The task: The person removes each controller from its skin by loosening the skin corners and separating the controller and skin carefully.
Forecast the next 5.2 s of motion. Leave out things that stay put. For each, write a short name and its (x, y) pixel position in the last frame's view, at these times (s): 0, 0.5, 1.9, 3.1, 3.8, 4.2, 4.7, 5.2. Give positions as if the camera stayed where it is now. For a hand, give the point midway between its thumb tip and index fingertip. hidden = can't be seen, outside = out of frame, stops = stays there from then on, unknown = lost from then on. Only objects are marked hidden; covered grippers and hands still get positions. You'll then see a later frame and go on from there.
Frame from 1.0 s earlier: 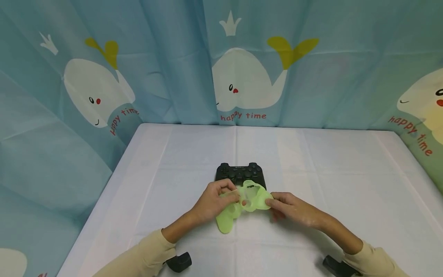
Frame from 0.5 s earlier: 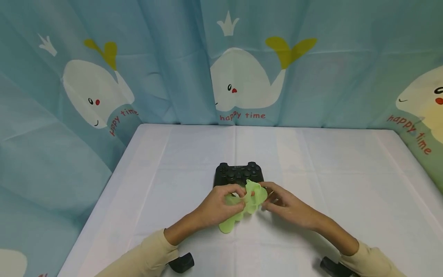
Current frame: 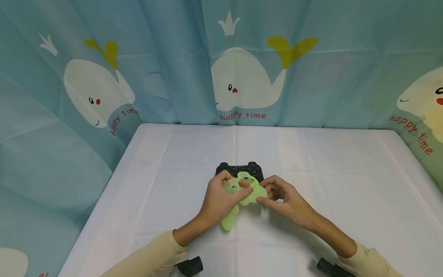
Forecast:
light green silicone controller skin: (245, 195) (241, 197) (256, 204) (269, 199) (309, 188) (308, 189) (316, 190) (316, 190)
left hand: (243, 189) (239, 188) (235, 200) (252, 196) (291, 188) (288, 186) (219, 166) (220, 182)
right hand: (259, 194) (257, 200) (273, 191) (285, 187) (328, 182) (330, 174) (279, 179) (258, 179)

